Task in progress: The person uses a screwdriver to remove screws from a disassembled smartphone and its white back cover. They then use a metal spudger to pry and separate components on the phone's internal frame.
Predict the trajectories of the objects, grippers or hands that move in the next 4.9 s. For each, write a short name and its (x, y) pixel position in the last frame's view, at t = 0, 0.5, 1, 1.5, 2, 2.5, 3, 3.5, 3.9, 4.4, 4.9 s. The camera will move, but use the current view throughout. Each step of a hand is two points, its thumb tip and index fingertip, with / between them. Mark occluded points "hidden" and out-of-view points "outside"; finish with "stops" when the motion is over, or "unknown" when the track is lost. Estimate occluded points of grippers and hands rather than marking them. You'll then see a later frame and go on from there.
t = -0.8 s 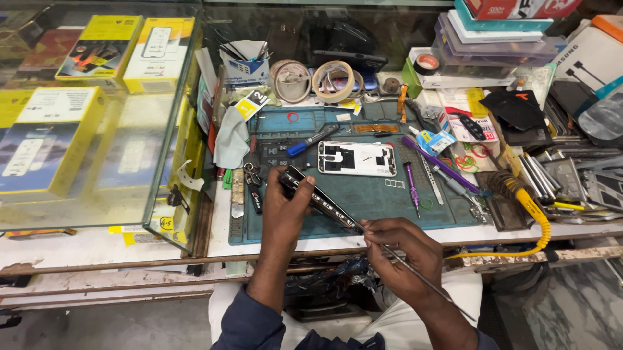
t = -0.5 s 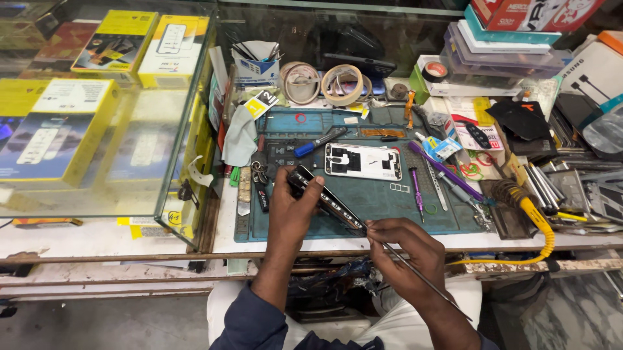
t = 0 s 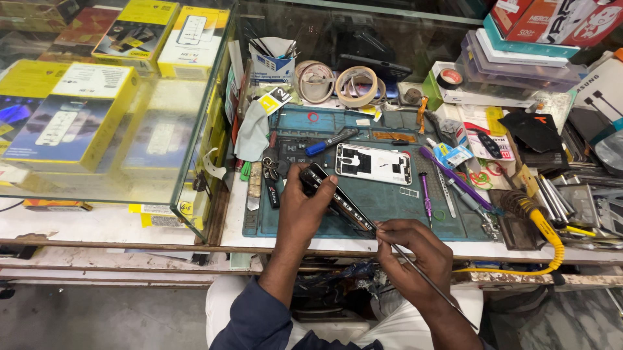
black smartphone frame: (339, 200) (335, 201) (333, 197) (327, 192) (345, 198) (399, 210) (431, 227) (440, 239) (386, 221) (376, 217) (381, 222)
long metal spudger: (425, 278) (421, 269) (401, 247) (390, 228) (420, 242) (475, 281) (519, 305) (527, 310) (481, 273) (436, 270) (444, 269)
left hand: (333, 179)/(321, 176) (332, 179)/(318, 172) (331, 179)/(319, 175) (326, 177)/(317, 171) (368, 220)/(335, 155) (420, 229)/(390, 171) (441, 249)/(425, 188) (442, 263)/(434, 196) (377, 253)/(381, 193) (373, 238)/(375, 190) (377, 246)/(382, 198)
right hand: (380, 241)/(382, 234) (374, 234)/(376, 227) (359, 217)/(359, 208) (343, 199)/(342, 187) (368, 205)/(369, 196) (432, 234)/(440, 228) (467, 256)/(477, 254) (468, 258)/(477, 254) (435, 240)/(437, 230) (406, 243)/(407, 235) (410, 242)/(415, 238)

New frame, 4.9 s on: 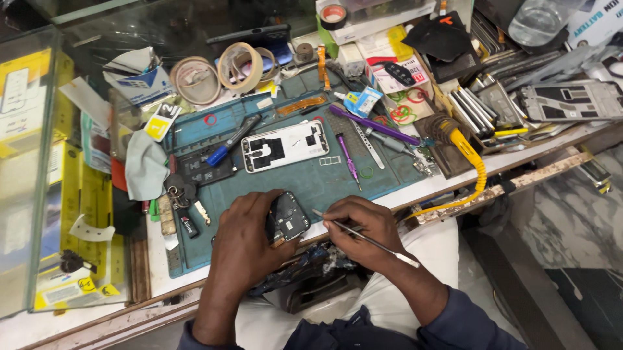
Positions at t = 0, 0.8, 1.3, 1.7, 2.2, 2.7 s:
black smartphone frame: (286, 218) (233, 293) (219, 297) (210, 292) (220, 285) (224, 282)
long metal spudger: (366, 238) (350, 246) (281, 257) (291, 255) (292, 256) (291, 251)
left hand: (292, 244)/(279, 193) (263, 294)/(212, 264) (245, 290)/(188, 283) (235, 287)/(178, 286) (242, 284)/(188, 281) (245, 283)/(190, 281)
right hand: (326, 224)/(329, 218) (308, 234)/(306, 226) (255, 267)/(252, 259) (261, 266)/(258, 259) stops

